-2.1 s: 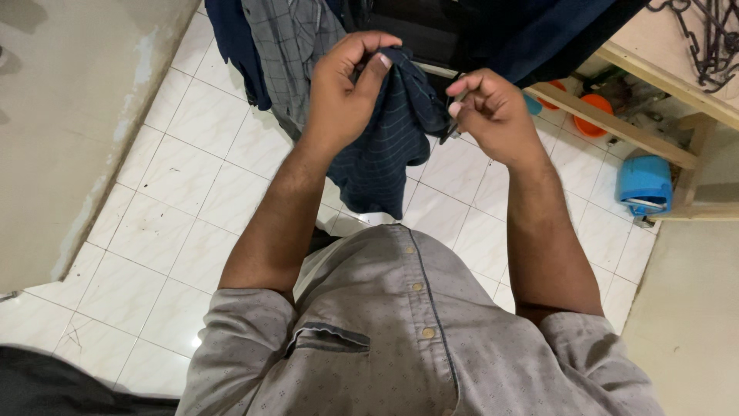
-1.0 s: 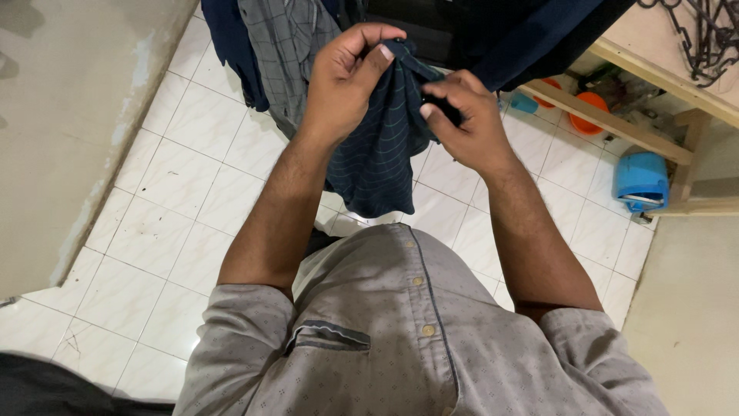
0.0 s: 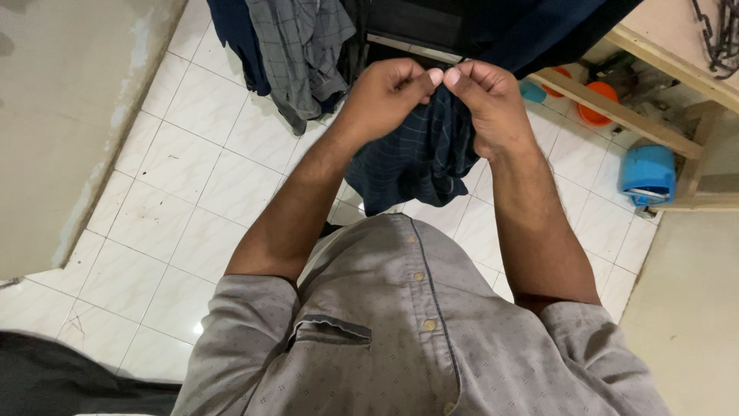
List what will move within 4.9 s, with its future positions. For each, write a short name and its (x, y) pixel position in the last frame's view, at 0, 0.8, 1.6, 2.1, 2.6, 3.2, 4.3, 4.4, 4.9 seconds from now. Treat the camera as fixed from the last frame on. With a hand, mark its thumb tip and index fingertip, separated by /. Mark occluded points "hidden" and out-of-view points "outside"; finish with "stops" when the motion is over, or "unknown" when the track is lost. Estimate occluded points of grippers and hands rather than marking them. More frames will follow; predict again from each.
dark navy checked shirt: (413, 153) (413, 144) (401, 153) (403, 146) (410, 143) (413, 129) (419, 145) (416, 140) (397, 120)
left hand: (439, 77)/(428, 93) (428, 86)/(432, 77) (410, 88)/(424, 85) (402, 80)/(419, 83) (426, 90)/(410, 58) (407, 63)/(399, 73) (442, 92)/(435, 97) (435, 85)/(431, 90) (384, 39)/(388, 46)
right hand: (451, 72)/(450, 82) (449, 73)/(445, 75) (432, 96)/(432, 91) (441, 82)/(444, 84) (450, 73)/(451, 76) (459, 65)/(460, 71) (452, 70)/(453, 72) (450, 70)/(451, 72) (471, 67)/(474, 51)

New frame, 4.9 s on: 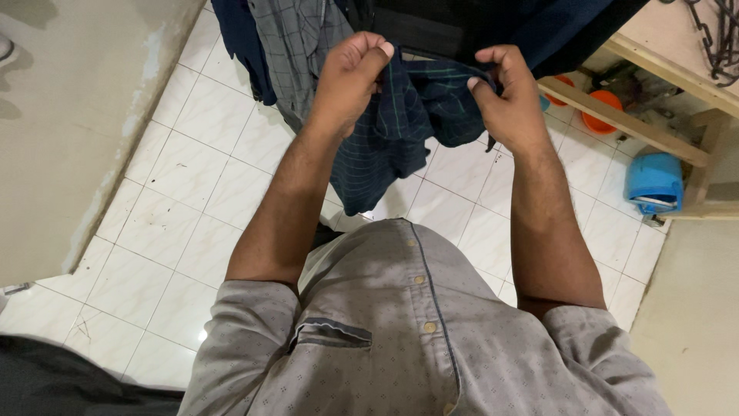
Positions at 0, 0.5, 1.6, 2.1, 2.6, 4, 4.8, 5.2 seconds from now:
dark navy checked shirt: (398, 127) (394, 123) (410, 147) (410, 148) (405, 157) (404, 163) (406, 152) (405, 153)
left hand: (387, 48)/(390, 55) (392, 51)/(393, 61) (428, 85)/(422, 90) (432, 88)/(428, 97) (426, 96)/(433, 105) (448, 94)/(448, 76) (426, 77)/(437, 61) (428, 75)/(439, 60)
right hand: (472, 76)/(475, 61) (463, 84)/(461, 91) (458, 79)/(458, 77) (446, 85)/(442, 84) (434, 105)/(445, 92) (458, 81)/(468, 82) (446, 120)/(437, 101) (450, 99)/(441, 95)

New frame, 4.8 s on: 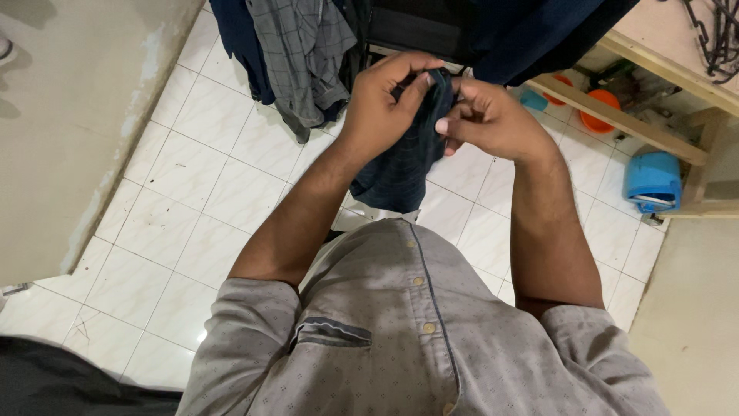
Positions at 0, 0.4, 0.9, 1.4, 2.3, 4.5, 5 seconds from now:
dark navy checked shirt: (406, 153) (406, 154) (421, 128) (417, 157) (434, 114) hidden (382, 90)
left hand: (427, 78)/(438, 63) (429, 77)/(440, 62) (390, 123)/(389, 78) (400, 70)/(402, 54) (400, 47)/(399, 5) unknown
right hand: (446, 121)/(437, 103) (450, 100)/(442, 97) (494, 89)/(494, 92) (479, 127)/(466, 128) (456, 95)/(464, 81) (485, 33)/(490, 38) (409, 84)/(420, 85)

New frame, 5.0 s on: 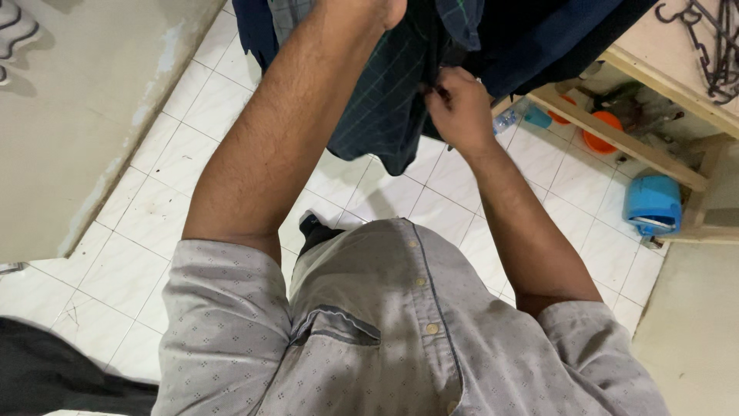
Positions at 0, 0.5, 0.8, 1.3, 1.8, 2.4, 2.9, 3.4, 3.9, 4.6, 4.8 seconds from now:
dark navy checked shirt: (395, 90) (426, 123) (444, 133) (430, 107) (403, 106) (416, 119) (433, 146) (430, 109) (426, 130) (401, 133) (407, 127)
right hand: (422, 86)/(433, 88) (490, 47)/(482, 56) (520, 43)/(500, 40) (516, 54)/(517, 60) (418, 106)/(419, 99) (447, 86)/(455, 95) (497, 34)/(495, 54) (550, 13)/(545, 35) (493, 38)/(492, 61) (445, 101)/(450, 96) (482, 74)/(485, 72)

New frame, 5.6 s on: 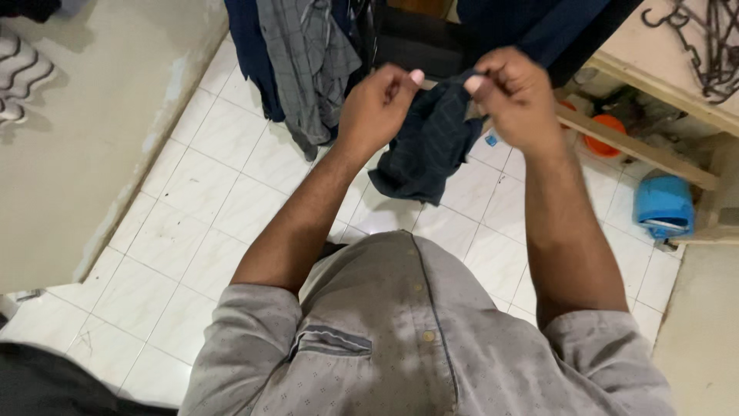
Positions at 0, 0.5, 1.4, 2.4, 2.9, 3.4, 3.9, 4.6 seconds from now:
dark navy checked shirt: (430, 141) (412, 155) (390, 108) (330, 86) (332, 91) (376, 104) (356, 109) (352, 100)
left hand: (424, 80)/(414, 81) (418, 94)/(417, 101) (361, 43)/(366, 63) (302, 37)/(310, 34) (314, 47)/(319, 49) (360, 72)/(359, 69) (345, 56)/(354, 76) (332, 54)/(325, 41)
right hand: (471, 80)/(477, 76) (483, 100)/(486, 95) (463, 37)/(460, 35) (419, 58)/(418, 58) (381, 48)/(389, 44) (401, 29)/(400, 34) (382, 84)/(384, 67) (398, 42)/(401, 39)

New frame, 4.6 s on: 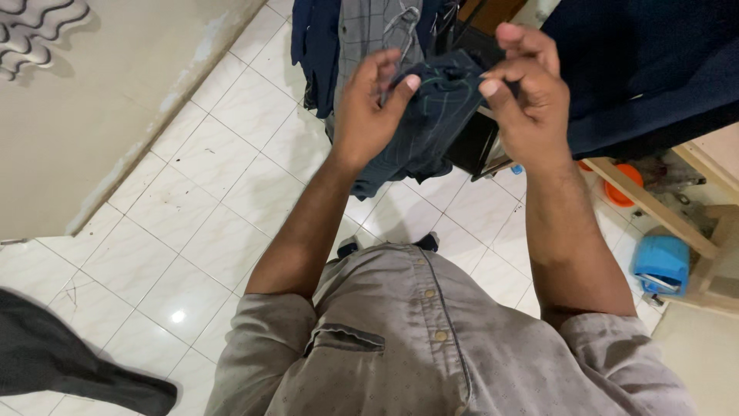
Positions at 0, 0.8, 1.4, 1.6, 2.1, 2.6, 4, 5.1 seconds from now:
dark navy checked shirt: (421, 127) (418, 119) (415, 114) (413, 116) (423, 117) (417, 139) (408, 117) (421, 128)
left hand: (413, 80)/(404, 66) (411, 73)/(414, 89) (393, 62)/(401, 73) (394, 67)/(404, 77) (413, 77)/(422, 88) (414, 75)/(414, 72) (394, 68)/(404, 75) (411, 84)/(421, 94)
right hand: (480, 82)/(484, 80) (475, 101)/(477, 90) (454, 116)/(464, 115) (450, 110)/(462, 122) (462, 114)/(462, 116) (502, 75)/(504, 78) (464, 122)/(468, 118) (461, 111)/(465, 115)

